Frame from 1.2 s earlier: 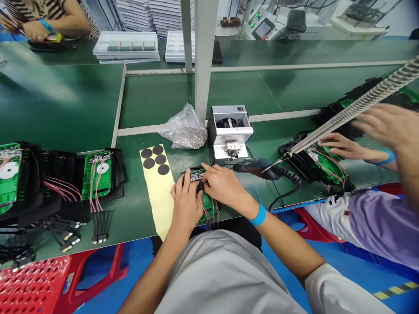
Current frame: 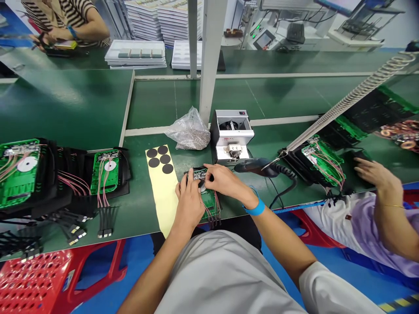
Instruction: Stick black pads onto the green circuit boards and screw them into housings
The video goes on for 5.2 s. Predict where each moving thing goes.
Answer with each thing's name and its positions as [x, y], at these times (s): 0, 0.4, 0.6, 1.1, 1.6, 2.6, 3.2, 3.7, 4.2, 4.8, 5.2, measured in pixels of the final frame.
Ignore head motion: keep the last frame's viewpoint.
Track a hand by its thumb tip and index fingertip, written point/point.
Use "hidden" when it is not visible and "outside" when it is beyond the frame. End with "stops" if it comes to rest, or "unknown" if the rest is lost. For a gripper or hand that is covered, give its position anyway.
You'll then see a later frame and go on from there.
left hand: [197, 190]/[201, 183] [196, 190]/[201, 184] [197, 191]/[201, 184] [202, 191]/[202, 185] [201, 191]/[200, 185] [196, 196]/[209, 188] [200, 194]/[205, 180] [197, 196]/[204, 182] [195, 196]/[201, 182] [196, 196]/[204, 182] [200, 203]/[209, 191]

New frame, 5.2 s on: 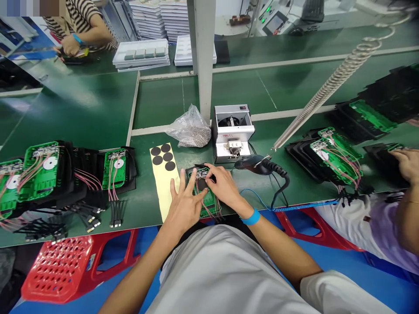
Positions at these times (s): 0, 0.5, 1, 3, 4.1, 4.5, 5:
green circuit board assembly with cables: [205, 191] [203, 191] [204, 190] [76, 82] stops
green circuit board assembly with cables: [115, 170] [115, 170] [115, 170] [114, 174] [123, 174] [125, 172] [171, 193]
left hand: [199, 198]/[208, 187] [192, 205]/[183, 185] [204, 189]/[200, 179] [115, 146]/[109, 143] [123, 160]/[121, 168] [133, 167]/[124, 168] [182, 187]/[163, 159]
right hand: [209, 180]/[207, 179] [211, 187]/[212, 171] [213, 186]/[212, 172] [203, 198]/[201, 200] [205, 200]/[200, 202] [206, 200]/[201, 203] [208, 199]/[198, 190]

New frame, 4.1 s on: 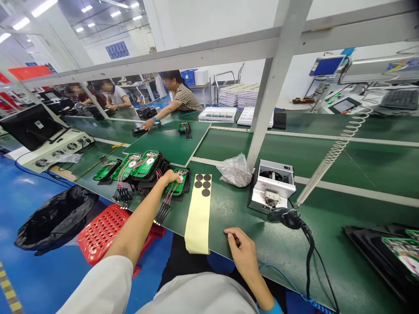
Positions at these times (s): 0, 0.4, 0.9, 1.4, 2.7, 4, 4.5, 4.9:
yellow backing sheet with black pads: [199, 211] [199, 211] [199, 211] [201, 210] [198, 211] [200, 225] [190, 208] [191, 209]
green circuit board assembly with cables: [177, 182] [180, 181] [206, 209] [231, 223] [230, 222] [230, 217] stops
round black pad: [206, 193] [206, 193] hidden hidden [206, 206] [206, 231] [241, 206] [244, 192]
left hand: [182, 173]/[178, 178] [186, 180]/[181, 178] [218, 206]/[210, 182] [217, 199]/[216, 191] [208, 203]/[204, 181] [208, 215]/[203, 214] [194, 184]/[187, 175] [227, 221]/[233, 212]
right hand: [230, 233]/[224, 235] [230, 233]/[224, 235] [234, 228]/[227, 219] [240, 231]/[244, 221] [232, 216]/[235, 215] [211, 227]/[212, 232] [235, 219]/[237, 210] [237, 216]/[241, 196]

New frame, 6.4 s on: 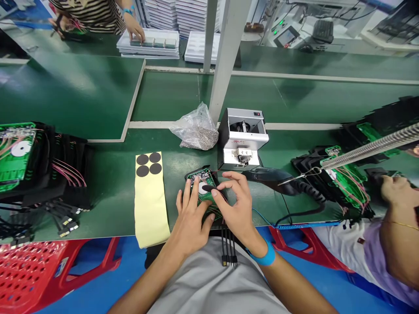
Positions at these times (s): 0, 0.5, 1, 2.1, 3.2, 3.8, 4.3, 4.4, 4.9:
round black pad: [208, 188] [230, 169] [250, 191] [206, 190] [203, 187] stops
left hand: [208, 213]/[213, 202] [205, 226]/[208, 216] [230, 254]/[223, 251] [195, 181]/[185, 193] [196, 175]/[193, 185] [196, 175]/[193, 185] [197, 176]/[195, 185] [197, 176]/[195, 185] [203, 194]/[197, 196]
right hand: [217, 189]/[220, 188] [231, 209]/[232, 178] [235, 231]/[251, 202] [211, 187]/[212, 193] [209, 184]/[210, 193] [209, 184]/[211, 195] [208, 185]/[210, 194] stops

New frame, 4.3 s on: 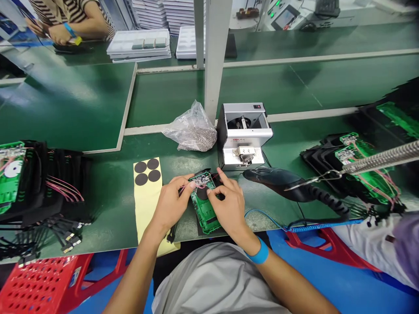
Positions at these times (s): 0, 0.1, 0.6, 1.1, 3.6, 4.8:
left hand: [195, 182]/[194, 191] [196, 182]/[194, 192] [203, 201]/[197, 203] [208, 192]/[206, 176] [203, 186]/[198, 171] [200, 185]/[199, 174]
right hand: [209, 190]/[212, 199] [209, 190]/[212, 199] [208, 193]/[212, 199] [213, 200]/[215, 191] [214, 201]/[215, 181] [213, 202]/[215, 183]

